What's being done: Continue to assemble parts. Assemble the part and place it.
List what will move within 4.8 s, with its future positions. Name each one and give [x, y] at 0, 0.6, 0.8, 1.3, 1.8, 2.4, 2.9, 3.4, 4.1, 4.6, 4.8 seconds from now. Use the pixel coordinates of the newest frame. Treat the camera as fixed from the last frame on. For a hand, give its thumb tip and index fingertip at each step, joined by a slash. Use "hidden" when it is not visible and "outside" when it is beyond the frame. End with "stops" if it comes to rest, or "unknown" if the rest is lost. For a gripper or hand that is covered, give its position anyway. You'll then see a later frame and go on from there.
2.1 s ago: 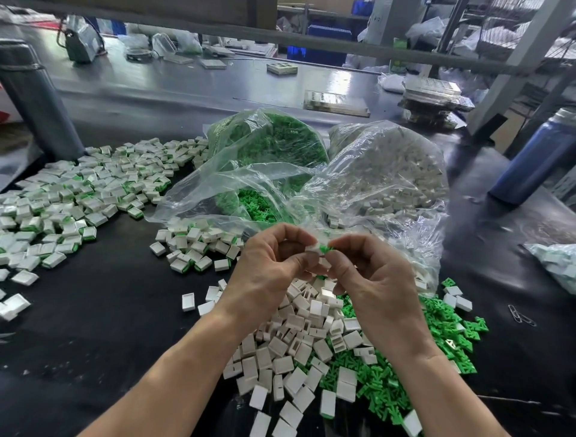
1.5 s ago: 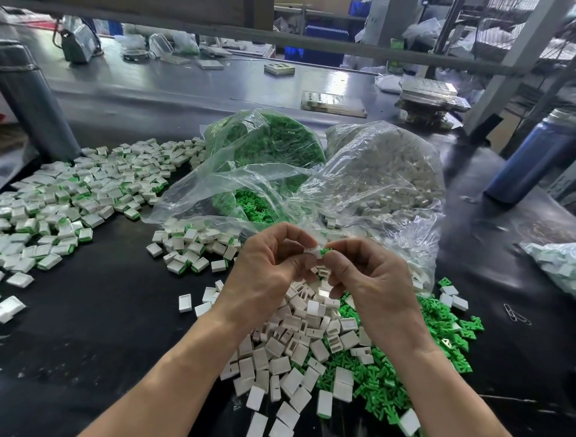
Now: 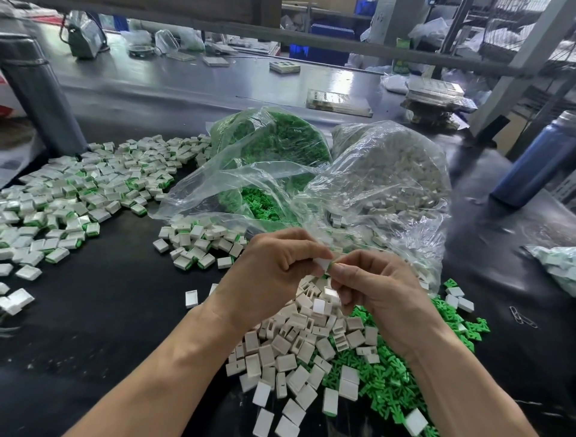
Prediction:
white plastic housing: [322, 263] [326, 258] [325, 255] [325, 253] [336, 245] [346, 261] [347, 257] [345, 253] [330, 251] hidden hidden
green plastic clip: [330, 265] [334, 261] [333, 257] [332, 255] [342, 244] [352, 260] [351, 256] hidden hidden hidden hidden
left hand: [316, 263]/[329, 253] [320, 259]/[331, 247] [317, 257]/[329, 247] [322, 254]/[332, 247] [331, 245]/[337, 243] [344, 262]/[347, 260] [347, 260]/[353, 259] [343, 256]/[349, 257] [330, 259]/[330, 251] [236, 229]/[236, 226] [225, 230]/[220, 228]
right hand: [331, 270]/[329, 276] [333, 265]/[331, 270] [332, 264]/[330, 269] [331, 263]/[328, 268] [358, 227]/[316, 258] [362, 225]/[320, 268] [359, 235]/[313, 259] [359, 228]/[318, 265] [337, 246]/[332, 253] [356, 247]/[354, 259] [357, 248]/[357, 265]

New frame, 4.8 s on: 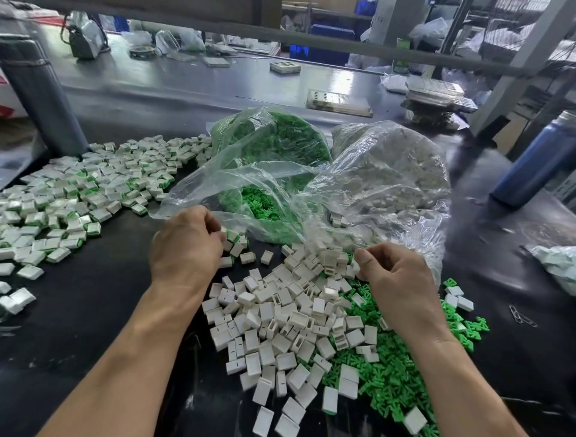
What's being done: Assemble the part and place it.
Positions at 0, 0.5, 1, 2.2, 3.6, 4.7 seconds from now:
white plastic housing: [266, 257] [268, 256] hidden [319, 248] [326, 254] [323, 259]
left hand: [225, 230]/[220, 227] [284, 255]/[270, 253] [278, 248]/[270, 248] [327, 258]/[325, 239] [324, 260]/[328, 248] [318, 265]/[329, 249]
right hand: [357, 248]/[357, 264] [360, 259]/[364, 273] [351, 280]/[355, 275] [339, 259]/[332, 246] [338, 256]/[332, 246] [334, 262]/[331, 268]

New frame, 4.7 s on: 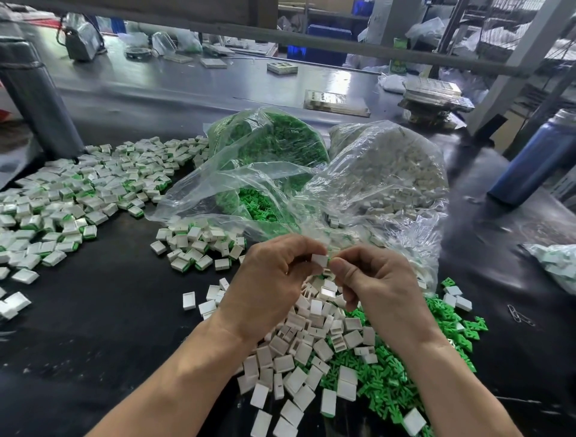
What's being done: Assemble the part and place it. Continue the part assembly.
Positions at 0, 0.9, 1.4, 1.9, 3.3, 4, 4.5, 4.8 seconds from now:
white plastic housing: [320, 260] [323, 252] [342, 254] [344, 260] [285, 233] hidden hidden hidden
green plastic clip: [328, 262] [341, 255] [348, 251] [349, 260] [291, 230] hidden hidden hidden
left hand: [316, 266]/[327, 250] [323, 258]/[329, 244] [343, 264]/[341, 251] [347, 270]/[346, 264] [290, 243]/[289, 233] [221, 229]/[210, 226] [264, 237]/[259, 239] [287, 265]/[280, 265]
right hand: [331, 263]/[328, 269] [344, 242]/[322, 267] [358, 222]/[326, 274] [354, 235]/[312, 253] [347, 245]/[340, 278] [348, 282]/[353, 288] [343, 302]/[346, 298] [344, 305]/[347, 298]

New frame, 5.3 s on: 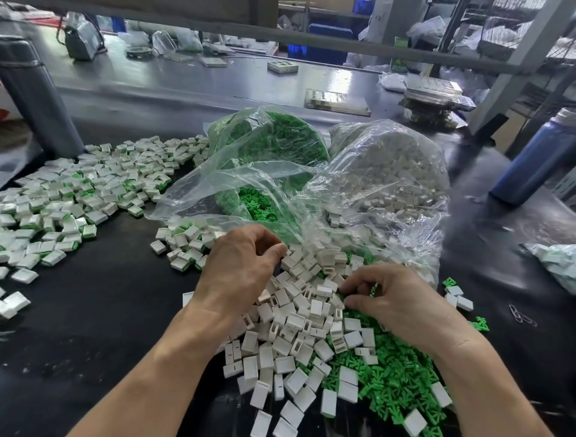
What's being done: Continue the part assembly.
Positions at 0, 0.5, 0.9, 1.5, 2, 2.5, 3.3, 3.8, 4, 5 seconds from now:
white plastic housing: hidden [294, 240] [298, 237] [312, 246] [318, 247] [321, 254] [323, 257] [315, 254] [315, 257] [321, 259]
green plastic clip: hidden hidden hidden [336, 250] [330, 250] [340, 247] [329, 250] [323, 253] [321, 258] [324, 258]
left hand: [286, 245]/[284, 246] [296, 244]/[292, 238] [302, 248]/[302, 227] [318, 257]/[318, 237] [327, 257]/[323, 239] [334, 266]/[323, 248] [333, 265]/[322, 250] [312, 260]/[320, 248] [311, 263]/[319, 251] [316, 263]/[324, 250]
right hand: [342, 300]/[340, 293] [334, 299]/[339, 296] [335, 299]/[341, 295] [345, 257]/[338, 248] [335, 259]/[329, 241] [349, 247]/[344, 241] [338, 255]/[334, 245] [327, 261]/[327, 253] [324, 268]/[322, 261] [330, 262]/[326, 260]

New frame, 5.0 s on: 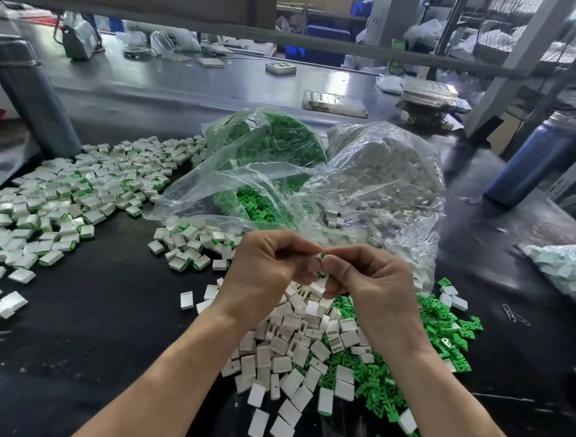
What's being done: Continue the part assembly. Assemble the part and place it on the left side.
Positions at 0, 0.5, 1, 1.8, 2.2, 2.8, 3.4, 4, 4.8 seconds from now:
white plastic housing: [318, 259] [340, 261] [343, 263] [321, 246] [320, 250] hidden hidden hidden hidden
green plastic clip: [321, 258] [347, 262] [349, 259] [329, 244] [326, 247] hidden hidden hidden hidden
left hand: [313, 263]/[321, 250] [342, 270]/[343, 258] [351, 271]/[349, 263] [329, 255]/[326, 247] [328, 259]/[323, 250] [233, 229]/[232, 227] [239, 211]/[227, 233] [285, 265]/[291, 248] [294, 261]/[291, 253]
right hand: [327, 262]/[323, 260] [352, 232]/[319, 275] [354, 236]/[316, 239] [358, 232]/[332, 254] [332, 249]/[325, 250] [351, 249]/[350, 265] [343, 289]/[348, 287] [336, 301]/[339, 296] [338, 289]/[348, 291]

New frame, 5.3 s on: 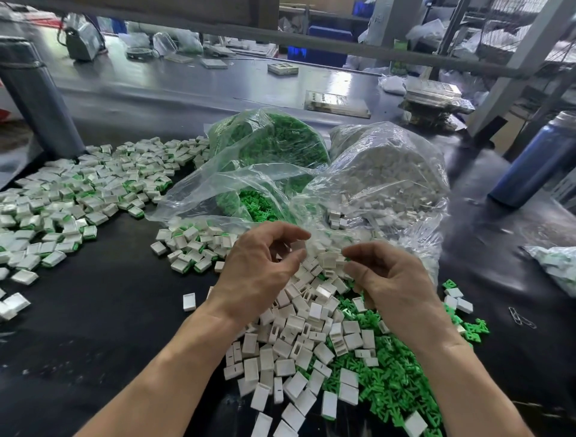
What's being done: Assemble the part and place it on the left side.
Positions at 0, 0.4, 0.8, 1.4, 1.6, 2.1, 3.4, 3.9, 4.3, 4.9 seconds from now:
white plastic housing: [298, 245] [316, 248] [322, 245] [317, 245] [317, 243] [326, 249] [325, 257] stops
green plastic clip: hidden [340, 255] [342, 250] [347, 245] [346, 245] [338, 246] [332, 258] [328, 256] stops
left hand: [305, 254]/[309, 234] [317, 258]/[318, 240] [318, 255]/[324, 237] [311, 244]/[314, 237] [314, 244]/[314, 239] [322, 255]/[321, 248] [323, 266]/[325, 256] [322, 265]/[327, 257] [317, 266]/[328, 256] [316, 263]/[325, 257]
right hand: [344, 267]/[343, 254] [342, 261]/[342, 249] [342, 261]/[339, 242] [345, 257]/[343, 242] [347, 256]/[343, 239] [350, 249]/[344, 243] [333, 261]/[334, 259] stops

